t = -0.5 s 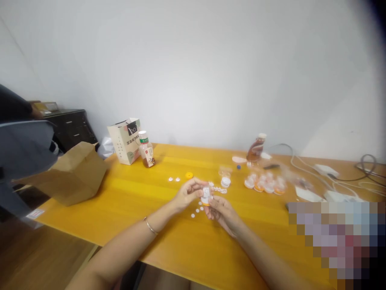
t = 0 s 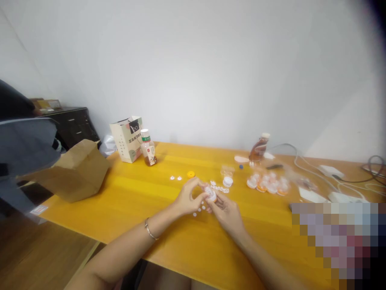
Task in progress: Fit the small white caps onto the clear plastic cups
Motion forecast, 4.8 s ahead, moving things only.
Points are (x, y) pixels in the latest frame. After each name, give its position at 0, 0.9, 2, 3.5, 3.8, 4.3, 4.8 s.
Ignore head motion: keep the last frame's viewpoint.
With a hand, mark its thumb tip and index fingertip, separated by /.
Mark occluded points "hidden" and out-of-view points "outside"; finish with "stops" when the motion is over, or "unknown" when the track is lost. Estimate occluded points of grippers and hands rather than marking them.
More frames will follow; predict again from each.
clear and white cup with orange base: (210, 195) (207, 196) (208, 193) (209, 196) (215, 189) (254, 190) (257, 191)
left hand: (207, 194)/(206, 189) (204, 189)/(212, 185) (208, 200)/(209, 185) (210, 198)/(208, 188) (209, 191)/(209, 180) (205, 193)/(209, 186) (200, 188)/(203, 182)
right hand: (206, 198)/(205, 191) (209, 199)/(206, 205) (209, 199)/(203, 197) (208, 200)/(216, 194) (212, 193)/(214, 185) (248, 192)/(255, 190) unknown

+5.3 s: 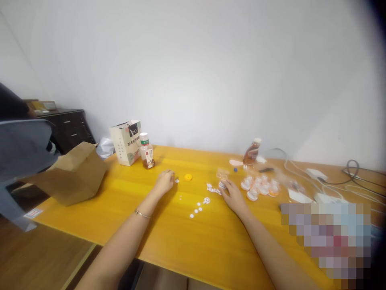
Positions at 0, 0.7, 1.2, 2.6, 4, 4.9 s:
small white disc: (177, 181) (194, 194) (194, 195) (194, 195) hidden hidden
orange round base: (188, 176) (188, 176) (188, 176) (189, 176) (195, 194) (194, 194)
left hand: (174, 178)/(177, 175) (195, 193)/(198, 193) (181, 190)/(183, 190) (187, 180)/(188, 180) (180, 194)/(181, 194) (190, 192)/(190, 194)
right hand: (221, 187)/(220, 181) (208, 200)/(204, 197) (205, 206)/(198, 203) (203, 204)/(202, 206) (204, 204)/(203, 205) (198, 208)/(192, 198)

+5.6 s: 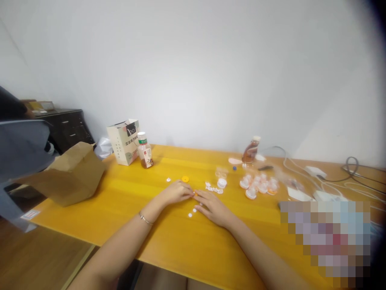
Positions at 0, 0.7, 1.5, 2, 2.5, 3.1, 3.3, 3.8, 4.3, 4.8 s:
orange round base: (194, 193) (194, 194) (195, 194) (195, 194) (195, 194) (197, 192) (200, 188) (204, 192) (206, 193) (204, 196)
right hand: (198, 207)/(192, 197) (198, 206)/(195, 191) (198, 206)/(193, 193) (198, 206)/(193, 193) (197, 204)/(193, 192) (202, 196)/(196, 189) (205, 190)/(202, 183) (203, 194)/(202, 189) (204, 195)/(203, 190) (201, 200)/(200, 192)

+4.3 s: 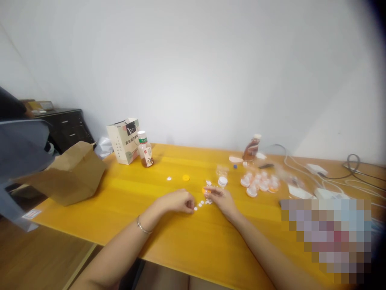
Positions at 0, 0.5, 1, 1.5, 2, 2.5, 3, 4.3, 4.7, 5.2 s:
left hand: (191, 212)/(192, 211) (200, 196)/(201, 196) (200, 197)/(201, 196) (197, 195)/(203, 197) (197, 212)/(197, 204) (193, 201)/(194, 202) (198, 196)/(198, 196) (198, 200)/(204, 197) (198, 200)/(203, 196) (199, 199)/(203, 192)

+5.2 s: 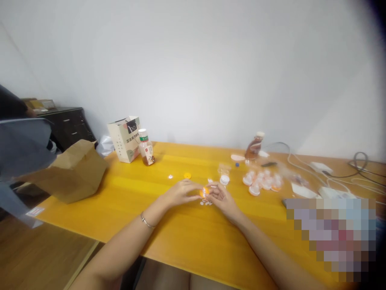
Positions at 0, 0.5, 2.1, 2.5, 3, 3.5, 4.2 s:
orange round base: (203, 193) (203, 195) (230, 174) (212, 183) (210, 187) (209, 190) (206, 193)
large round white cap: (224, 178) (224, 178) (224, 180) (198, 179) (204, 186) (206, 189) (204, 191)
left hand: (201, 197)/(204, 191) (202, 192)/(202, 192) (224, 181)/(225, 173) (196, 176)/(199, 173) (202, 183)/(203, 181) (207, 188)/(206, 187) (208, 195)/(206, 191)
right hand: (207, 194)/(209, 187) (205, 196)/(207, 192) (228, 178)/(233, 170) (212, 187)/(213, 178) (209, 192)/(210, 183) (208, 195)/(207, 186) (207, 197)/(207, 189)

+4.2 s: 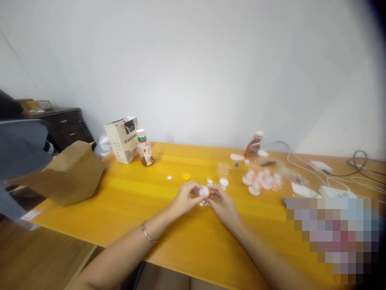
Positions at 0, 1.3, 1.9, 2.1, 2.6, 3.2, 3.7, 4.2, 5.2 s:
large round white cap: (204, 192) (199, 211) stops
strip of small white pieces: hidden (216, 186) (217, 187) (212, 187) (196, 189) (201, 188) (204, 189) stops
small white patterned piece: hidden (214, 198) (212, 204) (212, 203) (212, 197) (209, 191) stops
left hand: (207, 196)/(205, 192) (203, 212)/(204, 203) (216, 188)/(222, 187) (209, 189)/(214, 192) (196, 186)/(200, 188) (204, 187)/(204, 183) (205, 187)/(205, 185) (205, 190)/(210, 186) (206, 189)/(207, 186)
right hand: (207, 198)/(207, 189) (213, 200)/(213, 199) (213, 207)/(209, 205) (213, 205)/(209, 203) (214, 201)/(210, 198) (209, 192)/(210, 190) (210, 191)/(209, 189) (209, 193)/(206, 190) (211, 190)/(210, 191)

